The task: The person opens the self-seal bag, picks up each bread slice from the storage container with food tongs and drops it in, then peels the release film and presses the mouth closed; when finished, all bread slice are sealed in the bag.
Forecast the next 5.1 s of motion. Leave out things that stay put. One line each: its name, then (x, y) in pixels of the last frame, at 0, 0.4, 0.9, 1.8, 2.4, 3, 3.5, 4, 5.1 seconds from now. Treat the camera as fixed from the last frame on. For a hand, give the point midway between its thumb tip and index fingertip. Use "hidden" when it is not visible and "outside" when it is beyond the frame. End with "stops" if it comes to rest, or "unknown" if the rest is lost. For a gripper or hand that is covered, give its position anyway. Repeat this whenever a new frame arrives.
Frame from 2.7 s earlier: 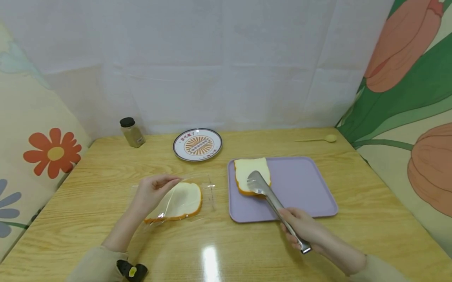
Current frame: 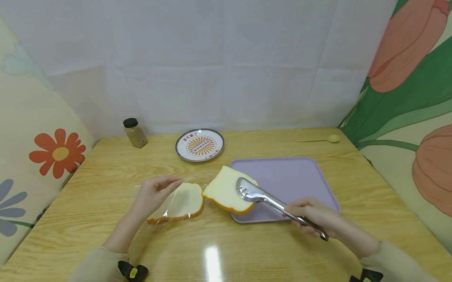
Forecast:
metal food tongs: (280, 205) (278, 210) (275, 206) (270, 201) (268, 199) (260, 196) (261, 197) (255, 193) (259, 205)
white bread slice: (230, 190) (225, 202) (222, 204) (219, 201) (216, 195) (209, 202) (209, 203) (204, 199) (202, 202)
white bread slice: (177, 202) (177, 202) (176, 204) (175, 203) (174, 202) (171, 209) (170, 209) (167, 213) (168, 205)
clear self-seal bag: (175, 201) (175, 202) (174, 204) (171, 203) (171, 204) (166, 208) (165, 208) (162, 210) (165, 206)
left hand: (169, 181) (170, 182) (172, 185) (172, 190) (171, 188) (174, 188) (172, 187) (176, 190) (163, 177)
right hand: (270, 213) (269, 214) (267, 211) (260, 204) (258, 203) (251, 200) (252, 200) (247, 196) (251, 211)

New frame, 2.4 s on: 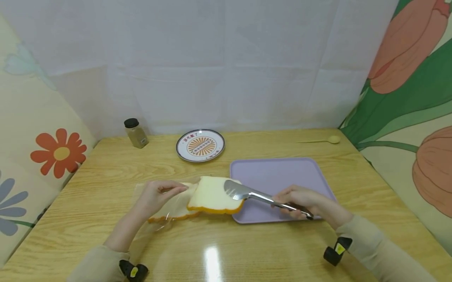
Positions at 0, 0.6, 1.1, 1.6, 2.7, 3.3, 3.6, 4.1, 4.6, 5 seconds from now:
metal food tongs: (268, 200) (260, 197) (261, 198) (256, 194) (259, 206) (260, 201) (261, 195) (263, 190) (257, 200) (257, 199)
white bread slice: (216, 195) (209, 202) (210, 203) (204, 199) (203, 202) (209, 193) (209, 191) (210, 192) (206, 197) (204, 197)
white bread slice: (174, 202) (171, 209) (171, 209) (168, 213) (169, 205) (170, 208) (172, 207) (173, 211) (172, 215) (166, 217)
clear self-seal bag: (172, 204) (167, 208) (166, 208) (163, 210) (166, 206) (165, 206) (167, 207) (168, 210) (164, 213) (161, 215)
left hand: (172, 188) (175, 188) (173, 187) (177, 190) (164, 177) (167, 181) (171, 183) (176, 186) (172, 187) (172, 188)
right hand: (259, 203) (251, 200) (252, 200) (248, 197) (252, 212) (251, 205) (253, 199) (254, 194) (247, 203) (247, 203)

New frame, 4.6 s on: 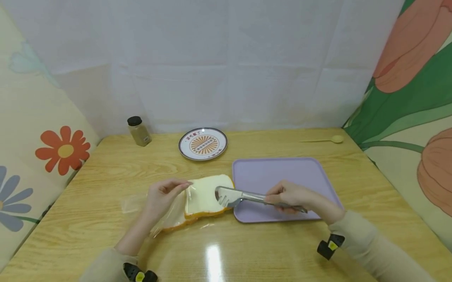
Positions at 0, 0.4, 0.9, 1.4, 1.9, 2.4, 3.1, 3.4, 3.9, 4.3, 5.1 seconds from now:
metal food tongs: (260, 199) (260, 199) (258, 198) (260, 196) (256, 203) (254, 201) (255, 211) (255, 207) (256, 206) (257, 207) (255, 201)
white bread slice: (208, 196) (207, 195) (205, 195) (207, 197) (201, 201) (199, 198) (199, 205) (200, 203) (202, 204) (203, 205) (203, 200)
white bread slice: (174, 213) (169, 215) (168, 216) (168, 218) (164, 218) (162, 215) (163, 214) (163, 214) (164, 215) (165, 217) (167, 219)
left hand: (175, 185) (175, 186) (177, 194) (176, 194) (176, 196) (179, 197) (178, 195) (179, 196) (172, 191) (172, 191) (171, 186)
right hand: (249, 202) (250, 202) (250, 202) (250, 201) (247, 207) (246, 207) (247, 214) (246, 211) (248, 210) (249, 211) (245, 206)

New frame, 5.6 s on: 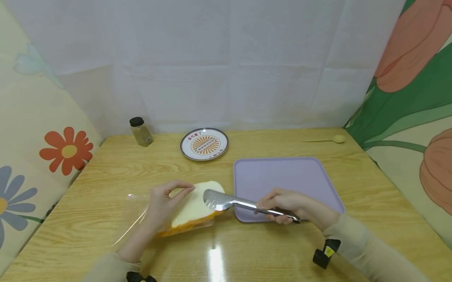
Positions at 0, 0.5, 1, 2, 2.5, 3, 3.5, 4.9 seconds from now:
metal food tongs: (251, 205) (250, 206) (246, 209) (244, 211) (246, 213) (244, 214) (243, 217) (240, 221)
white bread slice: (196, 205) (200, 201) (198, 198) (196, 200) (196, 201) (198, 200) (198, 199) (188, 215)
white bread slice: (169, 218) (172, 212) (171, 205) (167, 211) (167, 212) (169, 209) (167, 206) (158, 229)
left hand: (180, 188) (179, 188) (177, 184) (174, 183) (173, 194) (170, 217) (176, 220) (174, 203)
right hand: (243, 210) (242, 211) (237, 215) (233, 218) (235, 219) (234, 220) (232, 223) (230, 227)

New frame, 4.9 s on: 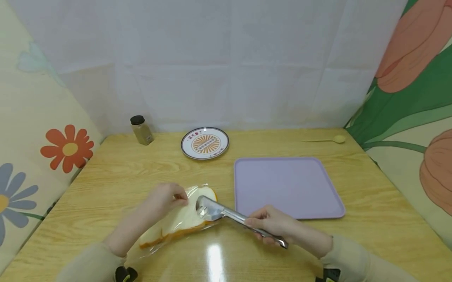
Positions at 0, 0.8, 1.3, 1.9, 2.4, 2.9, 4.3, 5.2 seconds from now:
metal food tongs: (240, 219) (240, 218) (243, 215) (234, 217) (242, 215) (234, 215) (281, 193) (364, 183)
white bread slice: (189, 213) (186, 212) (192, 205) (186, 206) (186, 206) (179, 204) (184, 204) (185, 203)
white bread slice: (159, 227) (165, 217) (175, 218) (173, 219) (171, 220) (160, 207) (171, 216) (174, 217)
clear self-seal bag: (169, 219) (167, 216) (176, 212) (174, 212) (174, 212) (167, 209) (175, 211) (177, 209)
left hand: (174, 201) (181, 194) (178, 192) (177, 187) (174, 187) (175, 188) (166, 181) (170, 181)
right hand: (231, 226) (232, 224) (232, 220) (225, 224) (232, 220) (224, 220) (270, 202) (348, 187)

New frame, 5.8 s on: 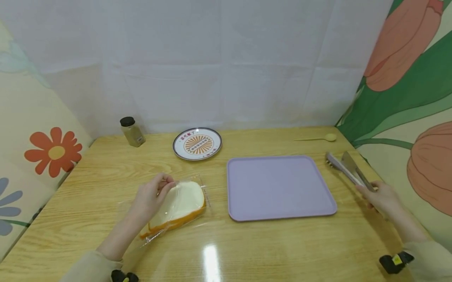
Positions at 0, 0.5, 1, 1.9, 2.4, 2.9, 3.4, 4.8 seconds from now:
white bread slice: (177, 205) (177, 206) (177, 206) (177, 206) (177, 205) (177, 205) (176, 205) (184, 194)
white bread slice: (165, 219) (166, 220) (165, 220) (165, 220) (165, 220) (165, 219) (164, 215) (175, 213)
clear self-seal bag: (169, 211) (169, 212) (169, 212) (169, 213) (169, 213) (169, 214) (169, 214) (178, 211)
left hand: (162, 183) (161, 184) (162, 184) (164, 184) (167, 187) (167, 191) (164, 171) (162, 168)
right hand: (345, 184) (347, 182) (345, 191) (253, 186) (210, 219) (178, 222) (176, 222) (203, 191)

